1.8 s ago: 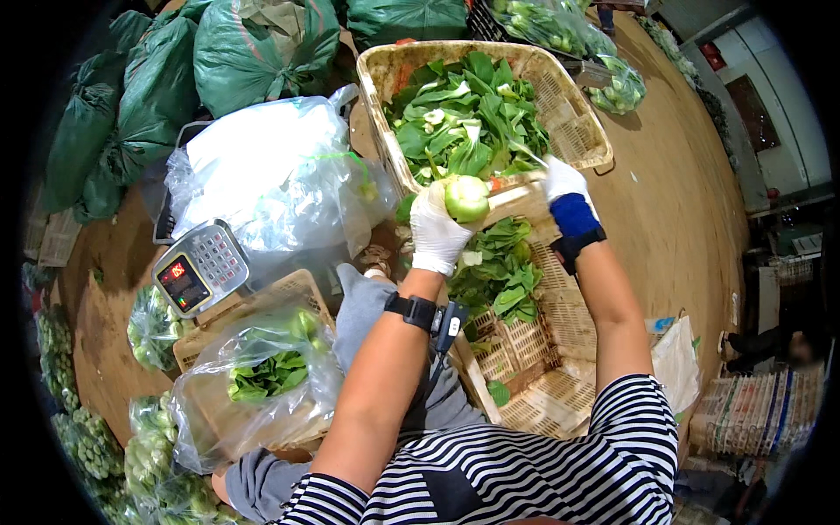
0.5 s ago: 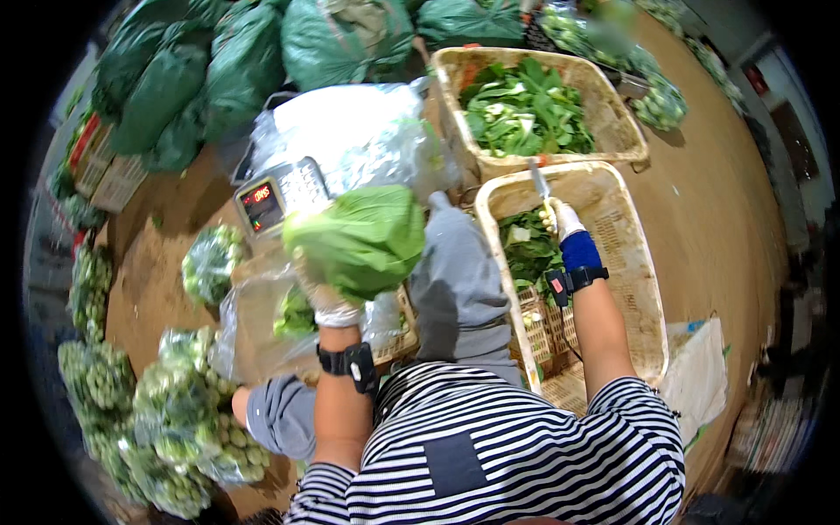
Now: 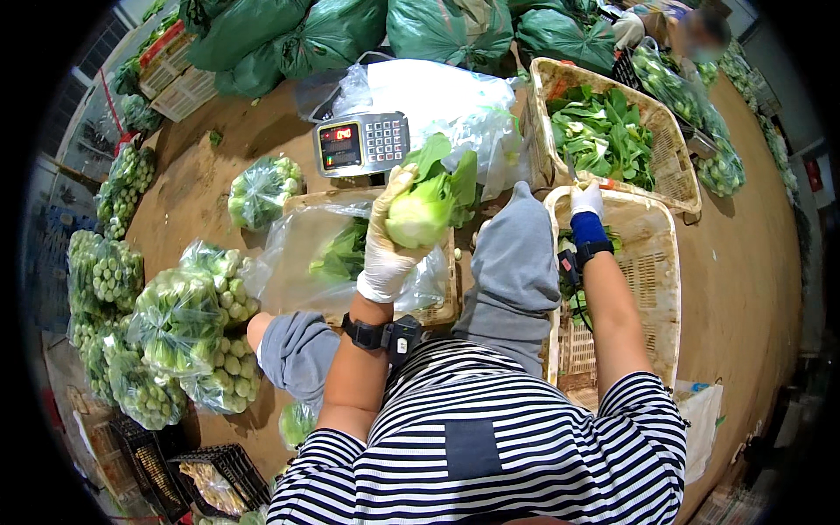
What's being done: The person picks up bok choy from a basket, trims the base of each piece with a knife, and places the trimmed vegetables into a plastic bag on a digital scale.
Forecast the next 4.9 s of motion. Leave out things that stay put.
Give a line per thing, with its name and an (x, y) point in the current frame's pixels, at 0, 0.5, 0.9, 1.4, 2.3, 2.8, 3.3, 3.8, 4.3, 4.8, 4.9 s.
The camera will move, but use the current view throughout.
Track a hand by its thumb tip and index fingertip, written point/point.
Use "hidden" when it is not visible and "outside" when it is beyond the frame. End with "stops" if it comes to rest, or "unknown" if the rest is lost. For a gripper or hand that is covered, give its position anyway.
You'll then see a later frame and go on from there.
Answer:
large bok choy head: (428, 199) (436, 191) (500, 212) (444, 271) (345, 262) (340, 281) hidden hidden hidden hidden hidden
clear plastic bag of bok choy: (328, 259) (328, 259) (328, 259) (328, 259) (344, 263) (340, 255) (333, 256) (340, 255) (348, 251) (342, 251) (358, 239)
left hand: (445, 238)/(413, 178) (450, 244)/(456, 211) (461, 272)/(481, 249) (429, 297)/(424, 265) (280, 277)/(257, 259) (249, 254)/(260, 241) (259, 248)/(262, 235) (266, 243)/(267, 231) (269, 239)/(267, 223) (264, 242)/(261, 227) (273, 229)/(271, 213)
right hand: (573, 188)/(586, 186) (569, 176)/(586, 168) (528, 241)/(501, 222) (465, 278)/(454, 257) (354, 274)/(347, 249) (345, 294)/(344, 275) (343, 235)/(342, 227) (343, 239)/(343, 232) (328, 271)/(329, 271) (335, 280)/(335, 275) (337, 271)/(337, 268)

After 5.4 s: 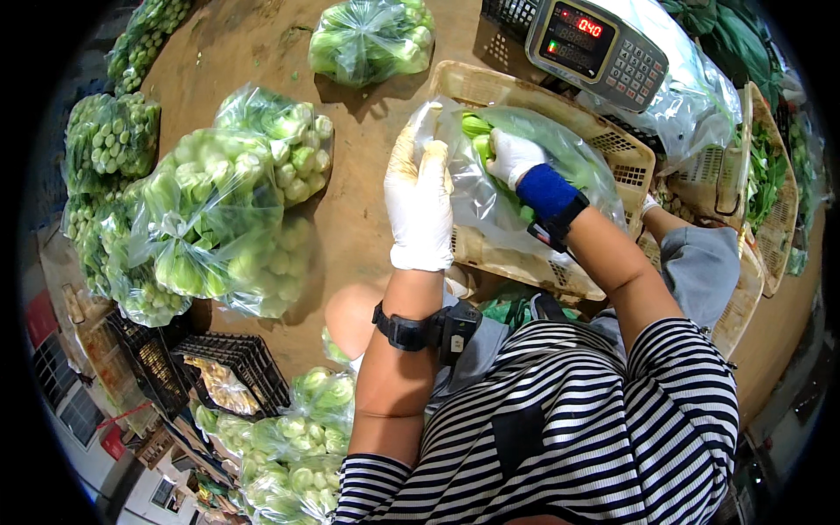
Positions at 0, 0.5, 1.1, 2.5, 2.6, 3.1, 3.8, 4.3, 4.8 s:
clear plastic bag of bok choy: (518, 173) (525, 169) (528, 167) (516, 165) (517, 168) (521, 179) (526, 173) (532, 172) (610, 198)
left hand: (440, 145)/(430, 111) (453, 141)/(441, 107) (454, 136)/(439, 103) (491, 118)/(485, 95) (492, 120)/(487, 97) (509, 117)/(502, 96) (508, 121)/(501, 102) (462, 106)/(440, 96) (731, 254)/(753, 230)
right hand: (490, 161)/(492, 149) (479, 171)/(474, 159) (483, 171)/(488, 140) (567, 153)/(565, 150) (552, 153)/(550, 152) (570, 193)/(572, 183) (569, 195)/(574, 191) (700, 252)/(698, 227) (669, 325)/(670, 322)

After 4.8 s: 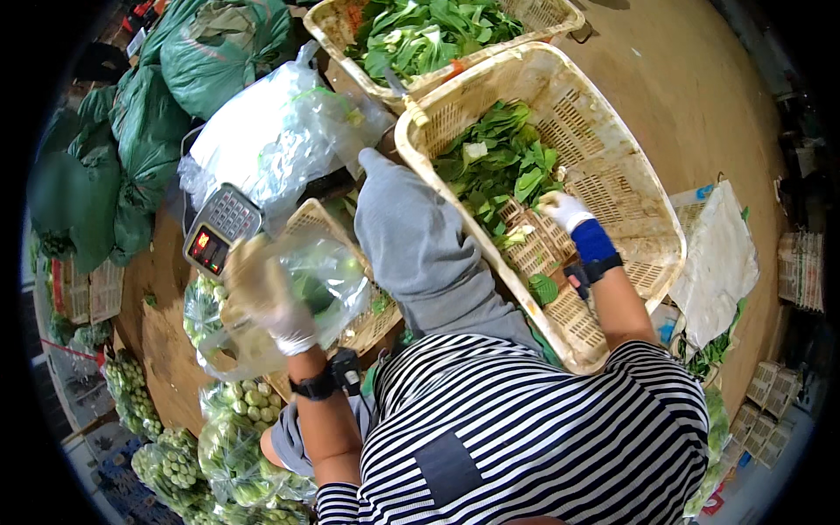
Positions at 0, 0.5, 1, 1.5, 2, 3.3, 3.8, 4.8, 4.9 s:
knife with pale handle: (408, 101) (408, 101) (408, 101) (408, 101) (408, 101) (408, 101) (419, 82) (442, 53) (446, 68)
leafy bok choy head: hidden hidden hidden hidden (484, 177) (443, 178) (399, 151) (386, 116) (399, 114)
left hand: (270, 263)/(238, 248) (463, 192)/(466, 142) (454, 186)/(457, 147) (391, 182)/(384, 149) (387, 175)/(384, 150) (438, 148)/(423, 125) (400, 123)/(376, 110) (424, 112)/(385, 90) (432, 117)/(396, 92)
right hand: (537, 207)/(542, 199) (454, 163)/(476, 150) (587, 38)/(613, 34) (460, 218)/(460, 203) (491, 189)/(492, 154) (433, 16)/(444, 6) (429, 83)/(433, 76) (448, 79)/(453, 89) (445, 83)/(446, 95)

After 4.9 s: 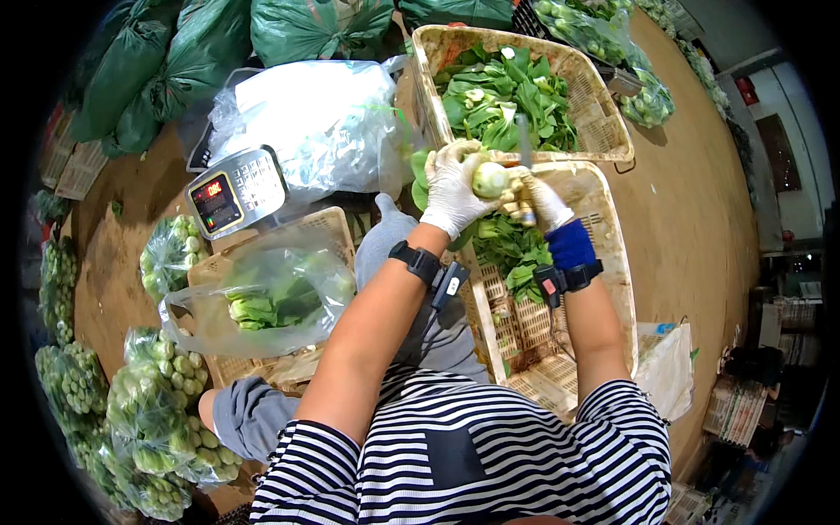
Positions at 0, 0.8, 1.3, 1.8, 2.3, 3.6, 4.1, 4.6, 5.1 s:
knife with pale handle: (526, 160) (550, 177) (568, 182) (480, 156) (472, 148) (473, 170) stops
leafy bok choy head: (475, 181) (506, 146) (528, 150) (408, 187) (396, 200) (420, 180) (431, 175) (464, 194) (414, 192)
left hand: (500, 199)/(483, 161) (505, 202)/(492, 177) (497, 191)/(491, 184) (406, 207)/(437, 198) (386, 200)/(428, 197) (441, 193)/(454, 192) (454, 191)/(457, 185) (476, 213)/(476, 210) (414, 226)/(444, 221)
right hand: (515, 170)/(506, 178) (521, 180)/(512, 176) (539, 187)/(532, 179) (484, 169)/(495, 167) (474, 158)/(486, 156) (437, 230)/(440, 182) (463, 210)/(454, 183) (517, 170)/(512, 157) (506, 168)/(506, 134)

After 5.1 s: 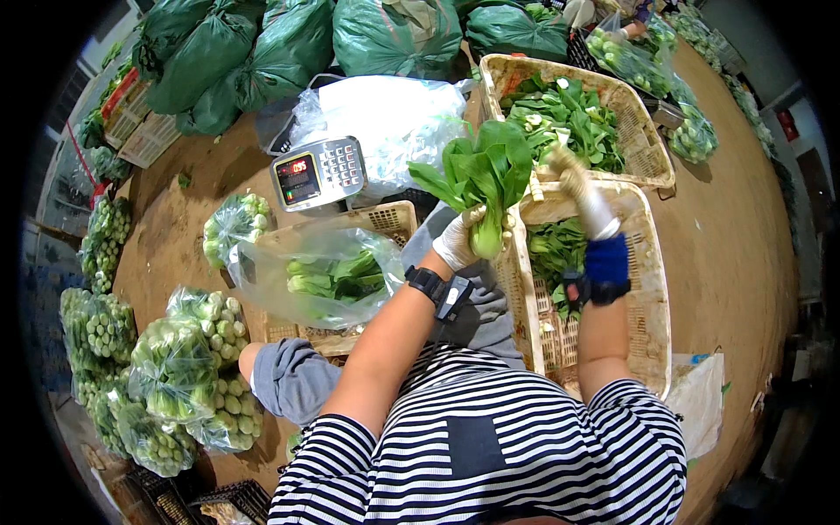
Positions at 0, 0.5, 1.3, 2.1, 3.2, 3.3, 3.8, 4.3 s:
leafy bok choy head: (483, 181) (522, 230) (409, 323) (359, 284) (312, 299) (307, 287) hidden hidden
left hand: (481, 207)/(505, 209) (505, 268)/(493, 222) (367, 286)/(427, 274) (271, 285)/(223, 276) (240, 263)/(242, 257) (236, 257)/(238, 251) (240, 252)/(210, 243) (531, 271)/(541, 236)
right hand: (558, 171)/(559, 145) (489, 266)/(509, 225) (429, 313)/(412, 317) (360, 289)/(357, 263) (317, 321)/(310, 316) (319, 311)/(313, 305) (577, 295)/(580, 288) (577, 280)/(584, 298)

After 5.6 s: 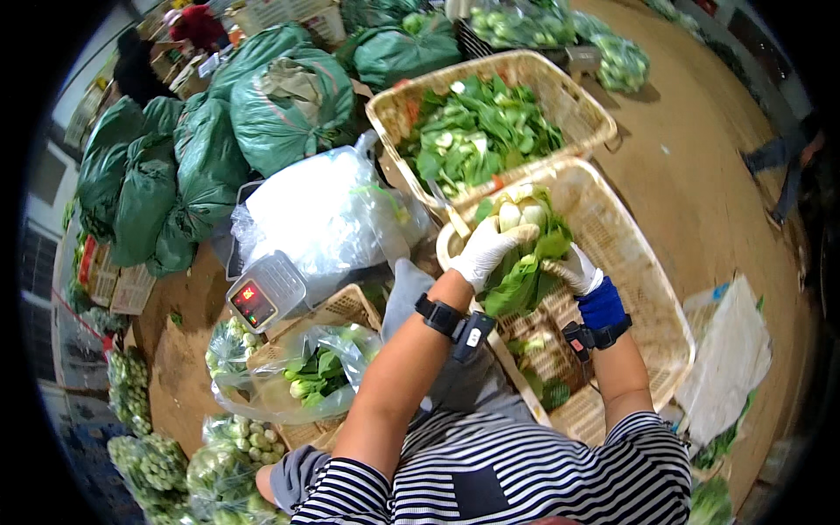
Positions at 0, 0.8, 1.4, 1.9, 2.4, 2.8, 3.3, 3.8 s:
knife with pale handle: (450, 210) (450, 210) (450, 210) (450, 210) (450, 210) (450, 210) (448, 211) (470, 206)
bok choy with yellowed leaves: (522, 243) (490, 195) (518, 106) stops
leafy bok choy head: hidden hidden hidden hidden (566, 236) (545, 226) (412, 244) (448, 227)
left hand: (531, 231)/(529, 214) (488, 198)/(464, 168) (518, 246)/(506, 208) (464, 208)/(463, 203) (490, 197)/(492, 190) (547, 248)/(531, 193) (411, 217)/(405, 212) (468, 222)/(453, 203)
right hand: (540, 262)/(534, 235) (502, 200)/(497, 184) (511, 217)/(508, 193) (556, 242)/(563, 248) (559, 233)/(572, 240) (538, 244)/(560, 210) (456, 224)/(470, 192) (492, 221)/(488, 202)

